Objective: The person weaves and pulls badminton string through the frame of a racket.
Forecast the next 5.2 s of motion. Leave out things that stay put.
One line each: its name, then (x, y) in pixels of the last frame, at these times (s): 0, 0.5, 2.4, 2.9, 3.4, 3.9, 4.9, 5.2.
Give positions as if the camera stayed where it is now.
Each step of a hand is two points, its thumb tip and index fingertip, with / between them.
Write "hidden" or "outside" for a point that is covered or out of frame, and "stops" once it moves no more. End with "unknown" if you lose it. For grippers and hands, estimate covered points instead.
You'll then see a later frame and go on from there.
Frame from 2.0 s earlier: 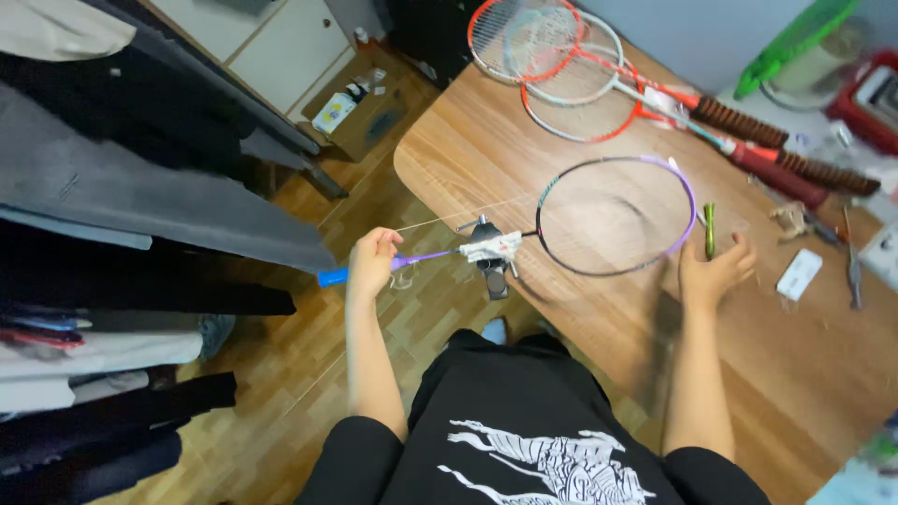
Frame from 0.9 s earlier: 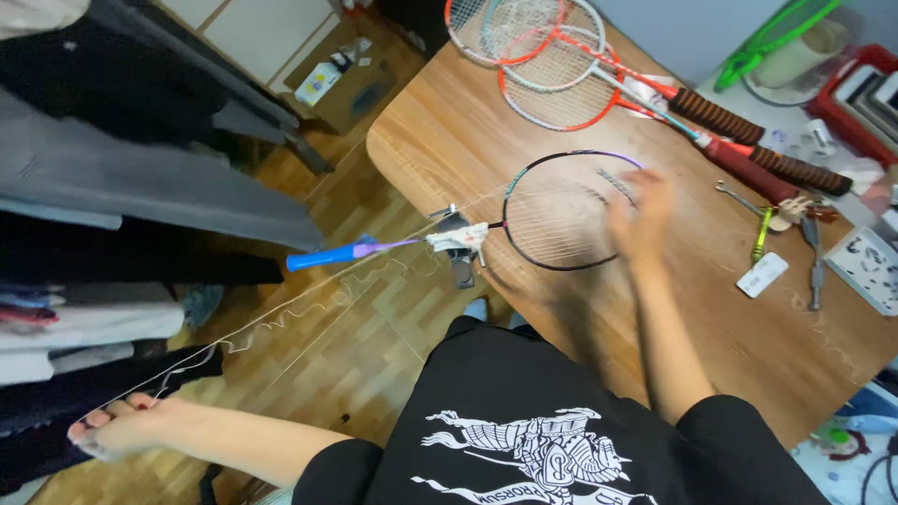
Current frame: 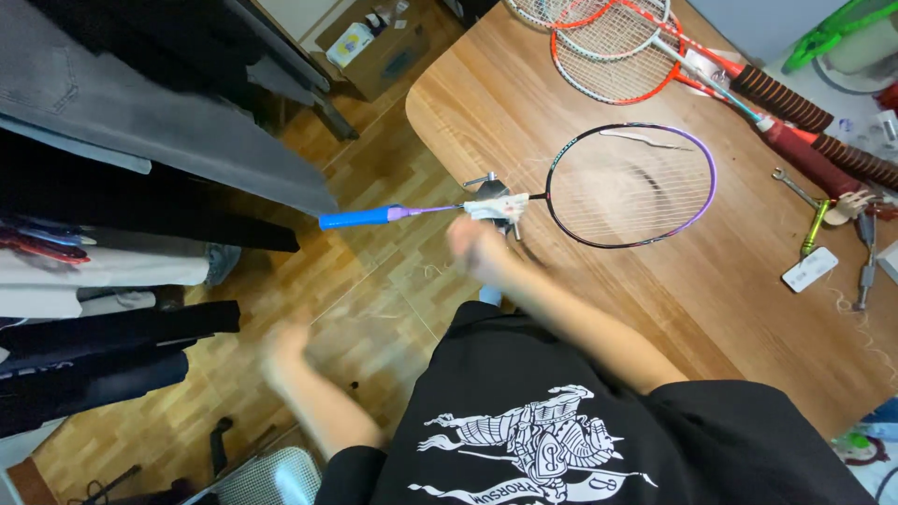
white badminton string: (379, 288) (416, 239) (346, 223) (453, 295) (367, 233) (407, 288) (383, 297) (440, 270)
left hand: (295, 312)/(277, 326) (386, 268)/(391, 258) (227, 266)/(213, 284) (468, 277)/(483, 278) (232, 285)/(248, 293) (380, 254)/(383, 245) (350, 309)/(326, 319) (419, 300)/(444, 280)
right hand: (467, 237)/(469, 236) (478, 232)/(463, 223) (547, 156)/(537, 151) (441, 389)/(445, 393) (547, 156)/(530, 151) (423, 403)/(422, 401) (405, 332)/(396, 339) (411, 297)/(408, 303)

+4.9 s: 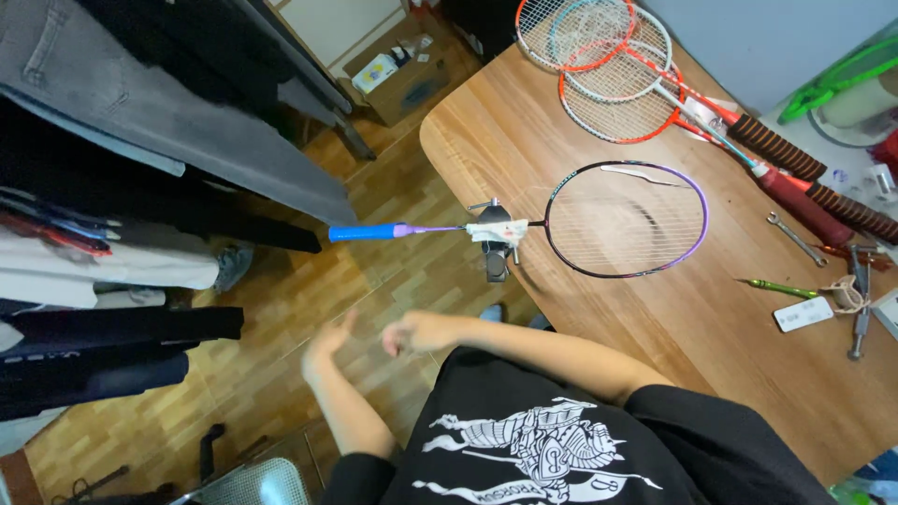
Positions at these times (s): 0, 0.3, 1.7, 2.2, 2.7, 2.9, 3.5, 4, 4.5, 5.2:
white badminton string: (386, 306) (444, 283) (503, 202) (506, 198) (518, 199) (520, 196) (512, 198) (702, 183) (743, 228) (883, 357)
green-handled awl: (780, 288) (780, 288) (780, 288) (780, 288) (768, 179) (767, 197) stops
curved metal stringing hook: (638, 173) (638, 173) (638, 173) (665, 198) (741, 178) (746, 187) stops
left hand: (353, 315)/(329, 324) (420, 308)/(447, 292) (459, 301)/(451, 293) (462, 297)/(456, 289) (496, 268)/(486, 290) (501, 277)/(491, 296) (505, 281)/(493, 292) (506, 283)/(495, 289) (544, 286)/(529, 293) (723, 225)/(748, 232)
right hand: (405, 341)/(395, 346) (413, 308)/(410, 314) (718, 204)/(738, 188) (695, 226)/(696, 224) (745, 200)/(763, 197) (692, 177)/(687, 174) (685, 178)/(688, 181) (734, 179)/(727, 187) (853, 255)/(851, 258) outside

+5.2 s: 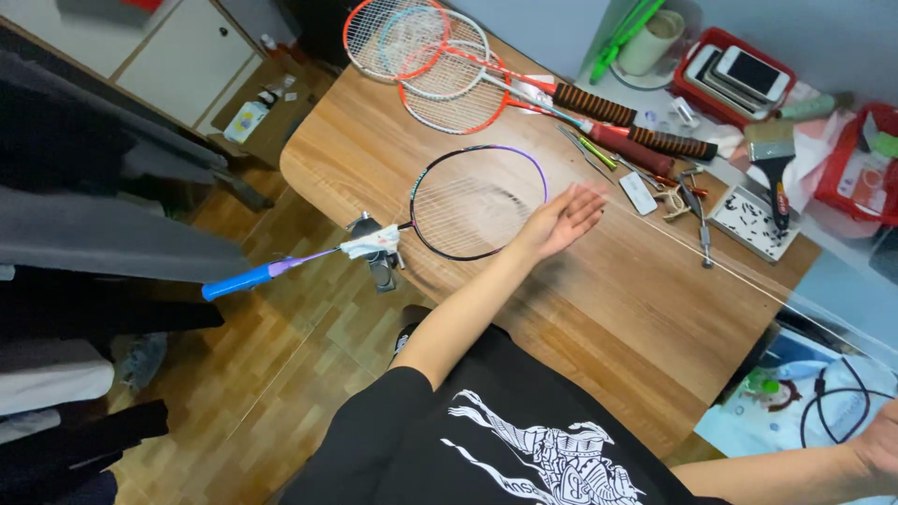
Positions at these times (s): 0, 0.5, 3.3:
white badminton string: (716, 264) (584, 246) (663, 272)
left hand: (569, 188)/(591, 189) (602, 281)/(616, 270) (666, 277)/(670, 283)
right hand: outside (670, 249)/(671, 248) unknown

